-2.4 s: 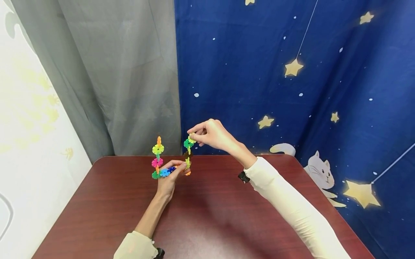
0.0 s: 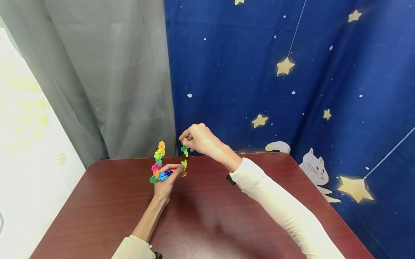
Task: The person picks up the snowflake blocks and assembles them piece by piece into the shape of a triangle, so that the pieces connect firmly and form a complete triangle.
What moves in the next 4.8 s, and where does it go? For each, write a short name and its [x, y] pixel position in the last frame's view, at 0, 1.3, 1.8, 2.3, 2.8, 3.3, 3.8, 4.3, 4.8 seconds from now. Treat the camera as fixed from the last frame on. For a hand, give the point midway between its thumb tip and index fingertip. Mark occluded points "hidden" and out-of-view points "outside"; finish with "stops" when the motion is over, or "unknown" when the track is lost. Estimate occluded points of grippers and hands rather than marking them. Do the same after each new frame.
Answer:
multicolored snowflake block assembly: [163, 173] [159, 173] [168, 173] [178, 172] [179, 177] [177, 188] [172, 195] [169, 197] [167, 197]
yellow-green snowflake block chain: [185, 158] [183, 154] [192, 158] [202, 161] [199, 167] [195, 179] [191, 184] [187, 186] [185, 185]
yellow snowflake block: hidden [186, 135] [195, 143] [207, 144] [201, 152] [196, 164] [192, 171] [187, 172] [184, 171]
left hand: [179, 166] [176, 164] [183, 168] [182, 168] [178, 173] [179, 183] [178, 188] [180, 181] [178, 182]
right hand: [177, 141] [184, 137] [188, 158] [199, 159] [195, 167] [191, 178] [187, 184] [183, 186] [184, 183]

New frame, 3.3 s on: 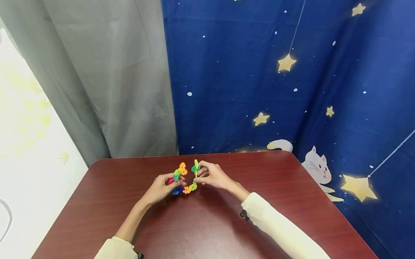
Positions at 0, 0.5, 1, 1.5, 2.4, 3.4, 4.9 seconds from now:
multicolored snowflake block assembly: [177, 187] [172, 194] [169, 196] [167, 195] [166, 196] stops
yellow-green snowflake block chain: [195, 178] [191, 183] [187, 185] [185, 184] [184, 185] [183, 185] [191, 190]
yellow snowflake block: [196, 163] [192, 170] [187, 171] [184, 170] [183, 171] [183, 170] hidden
orange snowflake block: [184, 172] [184, 172] [184, 172] [184, 172] [184, 171] [171, 165] [169, 172]
right hand: [191, 177] [188, 183] [183, 185] [184, 182] [182, 171] [167, 163] [164, 170]

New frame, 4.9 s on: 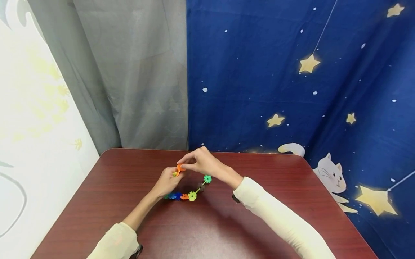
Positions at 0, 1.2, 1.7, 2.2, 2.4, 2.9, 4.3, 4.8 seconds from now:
yellow snowflake block: hidden [218, 179] [216, 176] [208, 168] [205, 168] [196, 172] [193, 173] [191, 173]
left hand: [183, 173] [182, 171] [178, 165] [180, 166] [181, 167] [180, 168] [183, 172] [183, 171]
right hand: [175, 166] [214, 168] [212, 176] [206, 165] [202, 166] [192, 169] [188, 175] [185, 175]

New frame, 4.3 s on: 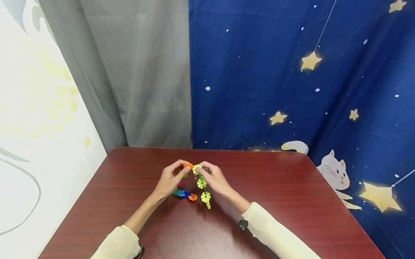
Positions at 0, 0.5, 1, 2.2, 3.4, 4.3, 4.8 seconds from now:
yellow-green snowflake block chain: [203, 187] [199, 188] [201, 186] [195, 194] [192, 208] [206, 175] [206, 177]
yellow snowflake block: [196, 170] [194, 170] [194, 168] [189, 175] [178, 196] [195, 162] [194, 165]
right hand: [191, 171] [188, 171] [189, 169] [188, 172] [177, 199] [191, 164] [190, 166]

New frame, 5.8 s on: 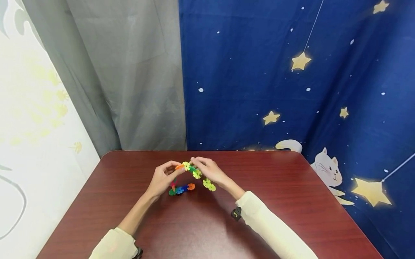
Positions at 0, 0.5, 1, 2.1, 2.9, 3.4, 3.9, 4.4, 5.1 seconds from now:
multicolored snowflake block assembly: [176, 187] [173, 185] [173, 186] [182, 188] [188, 182] [190, 184] [187, 185] [189, 182] [194, 171]
yellow-green snowflake block chain: [199, 176] [195, 170] [191, 166] [187, 160] [181, 168] [178, 172] [179, 171] [184, 167] [201, 154]
yellow snowflake block: [186, 165] [180, 163] [176, 162] hidden hidden [170, 181] [168, 183] [172, 179] [188, 148]
orange snowflake block: [180, 167] [175, 164] [172, 163] hidden [164, 183] [169, 189] [168, 190] [173, 186] [184, 148]
left hand: [180, 169] [173, 164] [171, 161] [188, 161] [193, 160] [192, 161] [189, 164] [192, 157] [187, 167]
right hand: [187, 164] [194, 181] [184, 181] [189, 176] [194, 166] [195, 165] [192, 167] [195, 164] [203, 170]

